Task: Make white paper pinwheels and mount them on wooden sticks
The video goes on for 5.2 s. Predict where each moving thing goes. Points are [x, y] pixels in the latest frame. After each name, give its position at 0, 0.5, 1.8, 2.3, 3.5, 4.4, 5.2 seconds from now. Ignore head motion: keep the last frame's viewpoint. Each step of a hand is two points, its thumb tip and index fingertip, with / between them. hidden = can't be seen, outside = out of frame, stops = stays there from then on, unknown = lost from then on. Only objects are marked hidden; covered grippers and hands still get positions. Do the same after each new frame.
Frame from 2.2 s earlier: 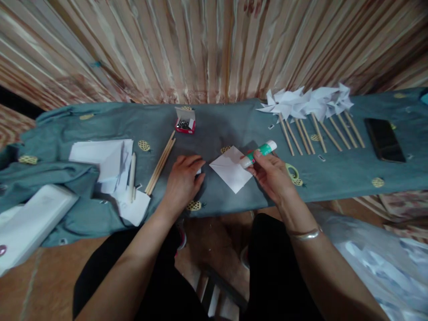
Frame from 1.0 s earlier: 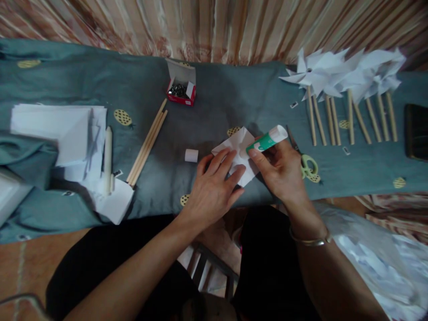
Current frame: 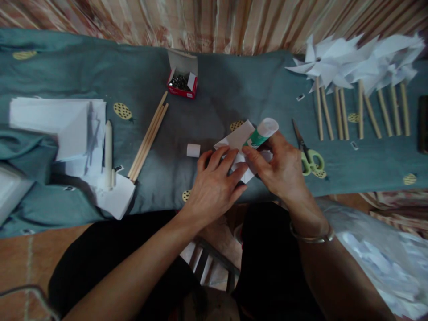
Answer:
green and white glue stick: [259, 136] [261, 143] [265, 136] [261, 138] [286, 124] [278, 144] [259, 154]
white glue stick cap: [193, 151] [193, 151] [193, 151] [193, 151] [193, 151] [205, 155] [222, 155]
white paper square for a pinwheel: [243, 150] [243, 150] [243, 149] [243, 150] [249, 153] [258, 174] [258, 174]
left hand: [245, 187]/[246, 167] [245, 187]/[247, 167] [245, 186]/[247, 168] [245, 187]/[247, 167] [245, 187]/[247, 167] [207, 161]/[210, 144] [224, 163]/[225, 147]
right hand: [244, 148]/[251, 146] [248, 155]/[251, 145] [249, 149]/[253, 141] [246, 150]/[250, 141] [269, 131]/[265, 128] [283, 143]/[279, 141] [263, 156]/[266, 148]

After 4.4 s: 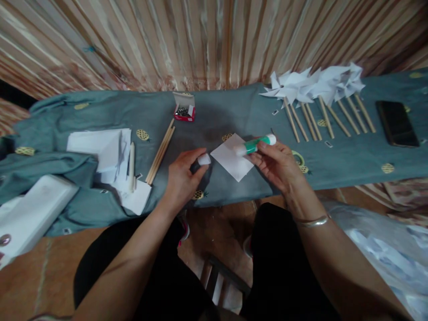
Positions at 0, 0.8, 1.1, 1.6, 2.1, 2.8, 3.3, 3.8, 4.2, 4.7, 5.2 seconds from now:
green and white glue stick: [255, 145] [242, 153] [240, 155] [231, 159] [201, 150] stops
white glue stick cap: [204, 160] [215, 158] [218, 161] [211, 164] [200, 162] [186, 158] stops
left hand: [205, 164]/[207, 152] [218, 163]/[217, 152] [221, 165]/[221, 155] [220, 168]/[220, 158] [205, 167]/[203, 149] [235, 172]/[235, 171] [237, 179]/[238, 180] [233, 179]/[239, 173] stops
right hand: [257, 143]/[257, 143] [243, 154]/[246, 149] [240, 155]/[244, 153] [236, 158]/[236, 155] [252, 174]/[245, 167] [250, 180]/[245, 168] [244, 179]/[241, 175] [241, 171]/[238, 172] [241, 170]/[240, 170] [243, 170]/[240, 171] [245, 172]/[235, 167]

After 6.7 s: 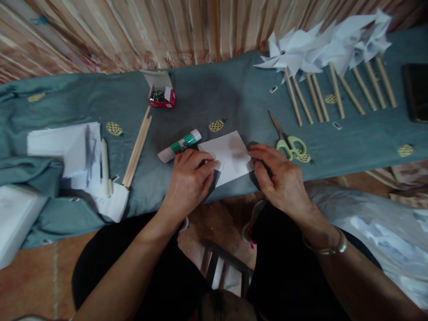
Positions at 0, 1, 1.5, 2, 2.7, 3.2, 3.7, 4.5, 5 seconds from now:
white paper square for a pinwheel: [225, 158] [231, 164] stops
left hand: [213, 169]/[220, 165] [226, 188]/[227, 186] [226, 189]/[227, 186] [228, 193]/[237, 184] [230, 192]/[235, 187] [230, 190]/[234, 187] [230, 190]/[234, 187] [230, 189]/[232, 186] [220, 182]/[224, 178]
right hand: [258, 164]/[246, 155] [246, 183]/[241, 177] [247, 186]/[243, 182] [239, 179]/[238, 178] [235, 177]/[236, 175] [235, 177]/[236, 176] [235, 177]/[235, 176] [237, 183]/[225, 176] [258, 169]/[241, 163]

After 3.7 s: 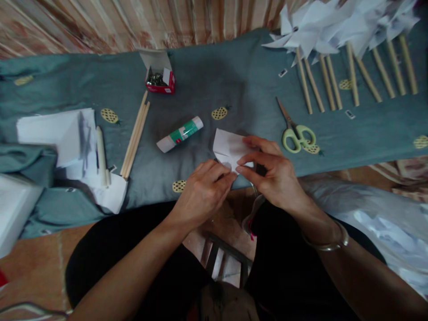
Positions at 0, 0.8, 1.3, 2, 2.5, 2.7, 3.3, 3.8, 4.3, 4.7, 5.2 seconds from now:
white paper square for a pinwheel: [234, 157] [234, 154] [235, 154] [231, 151] [230, 147] [230, 147] [227, 153] [231, 155] [231, 159] stops
left hand: [234, 181]/[237, 179] [233, 181]/[236, 177] [223, 174]/[227, 169] [226, 179]/[229, 169] [230, 181]/[232, 175] [229, 179]/[231, 175] [229, 176]/[228, 171] [229, 180]/[229, 178] [230, 183]/[231, 183] [229, 184]/[233, 177] [231, 185]/[234, 180]
right hand: [238, 168]/[238, 167] [241, 174]/[228, 166] [264, 160]/[246, 153] [259, 163]/[241, 153] [249, 175]/[238, 165] [248, 175]/[239, 164] [258, 169]/[246, 157] [247, 175]/[241, 167] [244, 174]/[240, 171] [240, 171]/[239, 171] [237, 169]/[237, 171]

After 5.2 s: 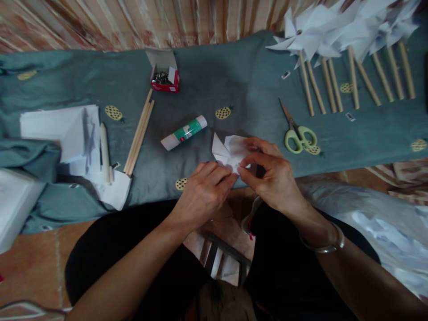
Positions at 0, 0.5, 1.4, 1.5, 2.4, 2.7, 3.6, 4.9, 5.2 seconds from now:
left hand: [234, 184]/[237, 178] [235, 183]/[237, 178] [234, 183]/[236, 180] [234, 183]/[236, 180] [234, 183]/[235, 179] [227, 176]/[227, 174] [239, 184]/[238, 179] [235, 191]/[241, 184] [236, 190]/[239, 183]
right hand: [240, 168]/[239, 170] [240, 168]/[239, 167] [240, 169]/[233, 165] [240, 170]/[230, 165] [244, 176]/[230, 164] [260, 158]/[250, 141] [264, 180]/[251, 170] [242, 172]/[241, 171] [241, 171]/[240, 170]

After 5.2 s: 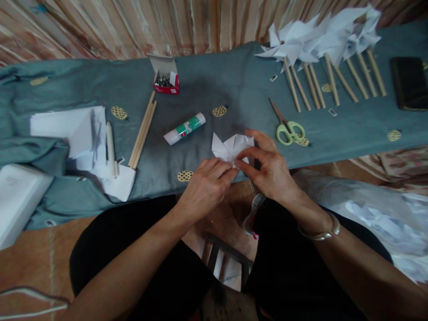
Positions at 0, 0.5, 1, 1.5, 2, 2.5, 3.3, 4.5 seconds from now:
white paper square for a pinwheel: [233, 154] [233, 154] [233, 154] [232, 154] [231, 152] [231, 152] [231, 151] [238, 148]
left hand: [234, 178]/[237, 172] [233, 177]/[236, 172] [232, 177]/[236, 172] [232, 177]/[236, 173] [234, 176]/[235, 172] [232, 176]/[232, 174] [233, 176]/[233, 173] [229, 165]/[218, 133]
right hand: [238, 161]/[237, 161] [237, 161]/[236, 162] [237, 162]/[233, 161] [240, 165]/[230, 162] [240, 169]/[227, 162] [235, 168]/[224, 162] [237, 165]/[226, 160] [256, 149]/[263, 128]

